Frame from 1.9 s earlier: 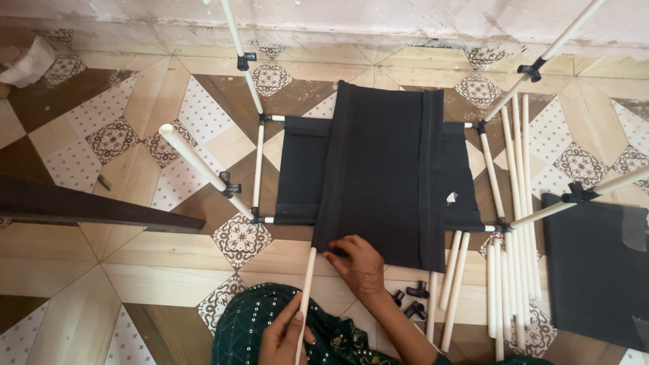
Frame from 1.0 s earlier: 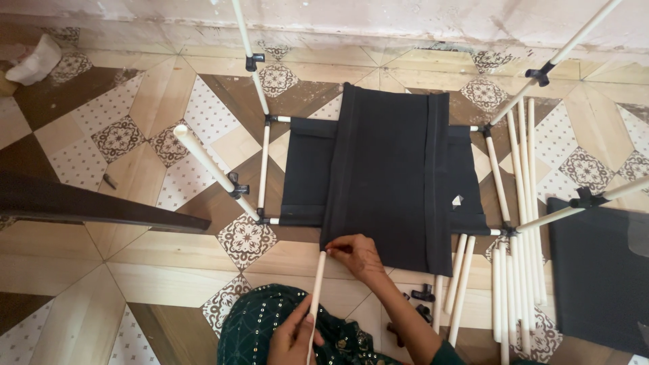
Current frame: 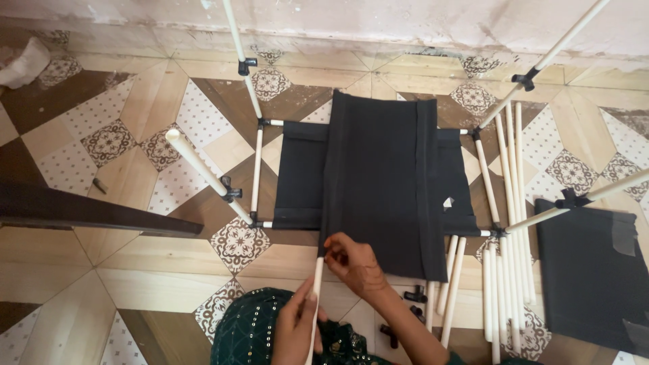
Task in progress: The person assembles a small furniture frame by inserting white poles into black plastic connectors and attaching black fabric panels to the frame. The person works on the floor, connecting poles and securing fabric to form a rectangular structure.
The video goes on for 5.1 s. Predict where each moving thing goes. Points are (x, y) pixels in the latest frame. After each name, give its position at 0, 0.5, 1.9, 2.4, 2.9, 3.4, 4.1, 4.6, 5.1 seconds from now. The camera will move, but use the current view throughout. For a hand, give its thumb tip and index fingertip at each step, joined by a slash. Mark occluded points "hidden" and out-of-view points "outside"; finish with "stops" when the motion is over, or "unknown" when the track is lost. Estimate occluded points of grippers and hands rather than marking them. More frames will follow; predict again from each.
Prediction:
black fabric panel: (381, 185) (387, 180) (398, 184) (377, 186) (371, 182) (371, 187) (374, 186) (378, 191) (378, 191)
long white pole: (314, 304) (339, 293) (352, 278) (327, 275) (306, 269) (301, 272) (304, 272) stops
long white pole: (522, 199) (522, 199) (522, 199) (522, 199) (522, 199) (528, 212) (546, 272) outside (426, 226)
left hand: (314, 297)/(316, 277) (339, 314)/(348, 318) (352, 303)/(363, 308) (325, 273)/(343, 283) (312, 264)/(312, 265) (321, 272)/(293, 259) (322, 269)/(302, 259) (424, 308)/(418, 294) (425, 276)/(423, 267)
right hand: (327, 258)/(329, 246) (349, 231)/(335, 229) (354, 231)/(344, 241) (328, 257)/(317, 275) (383, 296)/(381, 290) (512, 284)/(514, 281) (546, 297)/(540, 294) (505, 364)/(499, 347) (458, 297)/(439, 297)

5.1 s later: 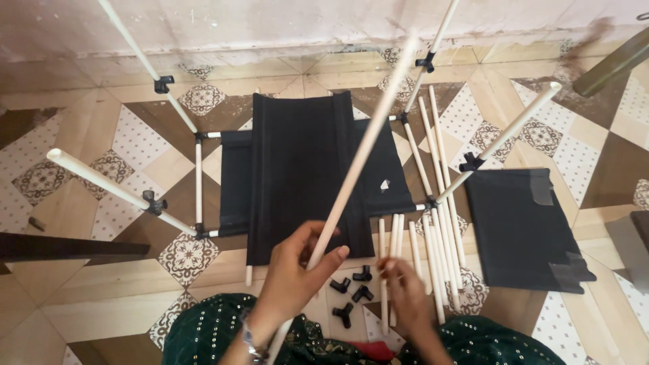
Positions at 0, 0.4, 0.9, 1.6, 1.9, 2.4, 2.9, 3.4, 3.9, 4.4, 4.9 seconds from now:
long white pole: (342, 201) (370, 262) (347, 295) (356, 296) (357, 295) (358, 295) (357, 287) (362, 276) (351, 268) (360, 271) (358, 287)
left hand: (341, 244)/(342, 238) (363, 330)/(361, 325) (337, 314)/(346, 317) (346, 317)/(353, 314) (347, 318)/(353, 315) (348, 316)/(354, 312) (348, 303)/(353, 299) (356, 292)/(361, 291) (347, 281)/(352, 279) (355, 288)/(360, 287) (357, 327)/(362, 316)
right hand: (391, 264)/(379, 268) (379, 240)/(367, 239) (375, 229)/(375, 232) (367, 230)/(366, 235) (368, 230)/(365, 235) (368, 229)/(366, 234) (366, 234)/(365, 236) (371, 238)/(370, 246) (364, 245)/(354, 249) (363, 235)/(359, 245) (369, 228)/(375, 248)

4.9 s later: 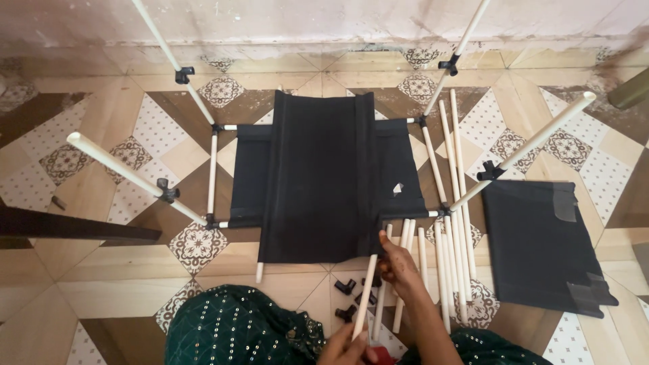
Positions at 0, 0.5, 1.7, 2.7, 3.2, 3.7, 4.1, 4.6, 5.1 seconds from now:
black fabric panel: (321, 178) (323, 179) (324, 174) (324, 177) (322, 176) (338, 160) (330, 175) (312, 170) (312, 161)
long white pole: (260, 273) (260, 273) (260, 273) (260, 273) (287, 74) (306, 67) (243, 207) (223, 187) (223, 187)
long white pole: (365, 294) (372, 277) (379, 253) (373, 261) (371, 268) (357, 272) (316, 281) (278, 265) (277, 264)
left hand: (363, 334)/(368, 323) (378, 285)/(380, 280) (378, 251)/(386, 263) (372, 258)/(379, 267) (282, 253)/(258, 241) (266, 226)/(256, 222) (250, 206)/(244, 194) (243, 209)/(234, 198) (168, 220)/(156, 213)
right hand: (380, 234)/(385, 254) (373, 239)/(377, 255) (380, 233)/(381, 249) (372, 238)/(377, 254) (371, 239)/(372, 255) (363, 244)/(355, 257) (327, 257)/(318, 261) (288, 248)/(282, 246) (271, 214)/(274, 211)

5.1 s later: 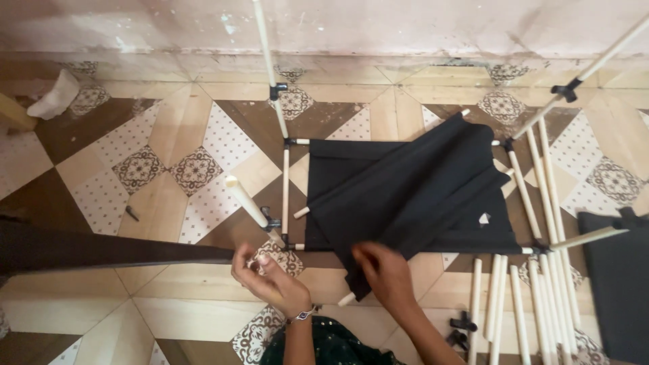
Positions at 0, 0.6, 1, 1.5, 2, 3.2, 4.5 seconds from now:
black fabric panel: (406, 198) (398, 190) (392, 179) (404, 184) (397, 178) (401, 203) (408, 214)
long white pole: (301, 213) (299, 165) (287, 180) stops
long white pole: (347, 299) (347, 299) (347, 299) (313, 243) (318, 224) (281, 228) (258, 230)
left hand: (263, 259)/(249, 250) (258, 229)/(251, 215) (257, 229)/(252, 216) (260, 229)/(256, 215) (260, 229)/(256, 214) (261, 230)/(253, 217) (600, 247)/(597, 246)
right hand: (359, 253)/(360, 249) (309, 164)/(301, 159) (302, 207)/(300, 199) (314, 245)/(309, 236) (321, 223)/(311, 216) (298, 247)/(295, 216) (620, 250)/(638, 232)

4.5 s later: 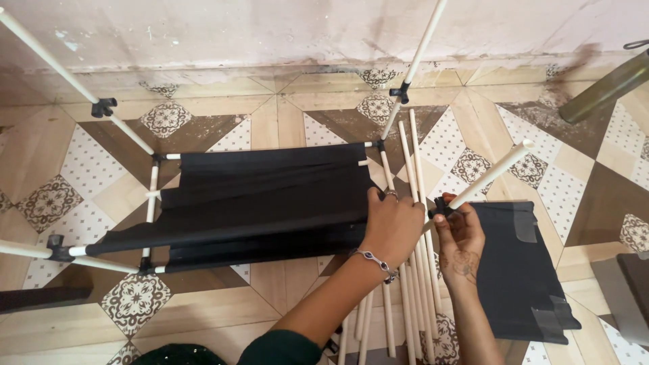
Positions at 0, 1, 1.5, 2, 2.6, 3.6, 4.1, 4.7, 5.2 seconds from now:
black fabric panel: (259, 211) (261, 210) (262, 210) (261, 214) (253, 211) (252, 216) (252, 199) (301, 159) (277, 177)
long white pole: (153, 194) (153, 194) (153, 194) (153, 194) (153, 194) (138, 144) (113, 108) (118, 107) (127, 107)
long white pole: (78, 250) (79, 248) (80, 251) (75, 252) (431, 223) stops
left hand: (413, 216)/(414, 216) (418, 221)/(413, 220) (417, 218)/(415, 216) (429, 217)/(424, 198) (132, 78)/(92, 73) (81, 102)/(84, 99) (78, 102)/(81, 98) (77, 98)/(84, 98) (95, 105)/(87, 94)
right hand: (434, 216)/(445, 199) (432, 215)/(442, 200) (430, 215)/(442, 198) (427, 218)/(438, 200) (202, 175)/(193, 169) (142, 147)/(138, 141) (109, 108)/(102, 101) (110, 103)/(110, 103) (201, 72)/(201, 51)

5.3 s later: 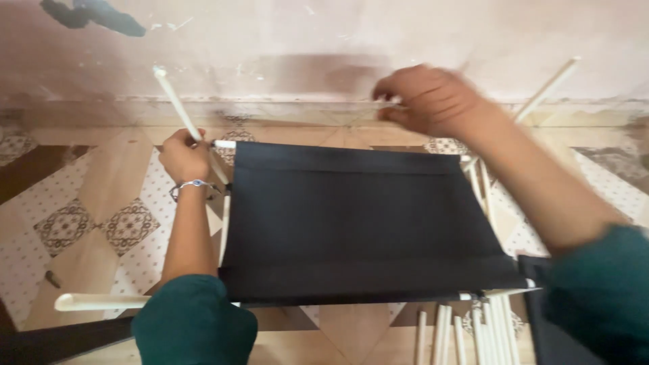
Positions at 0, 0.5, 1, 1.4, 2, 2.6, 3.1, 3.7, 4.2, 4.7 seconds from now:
black fabric panel: (360, 221) (360, 221) (317, 224) (317, 225) (315, 224) (335, 212) (349, 204) stops
long white pole: (225, 144) (225, 144) (209, 140) (210, 143) (211, 141) (229, 136) (249, 145) stops
short white pole: (462, 346) (462, 346) (462, 346) (462, 346) (462, 346) (462, 346) (462, 346) (459, 334) (478, 355) outside
left hand: (206, 142)/(198, 135) (297, 131)/(290, 123) (481, 147)/(472, 150) (483, 145)/(480, 146) (483, 137)/(482, 140) (508, 139)/(511, 125) (525, 344)/(528, 333) outside/(500, 364) outside outside
right hand: (377, 114)/(374, 95) (593, 147)/(586, 138) (512, 131)/(503, 128) (505, 133)/(503, 131) (507, 134)/(504, 131) (543, 147)/(535, 136) (554, 353)/(549, 343) (526, 363)/(533, 355) (533, 353)/(539, 351) (562, 344)/(555, 339)

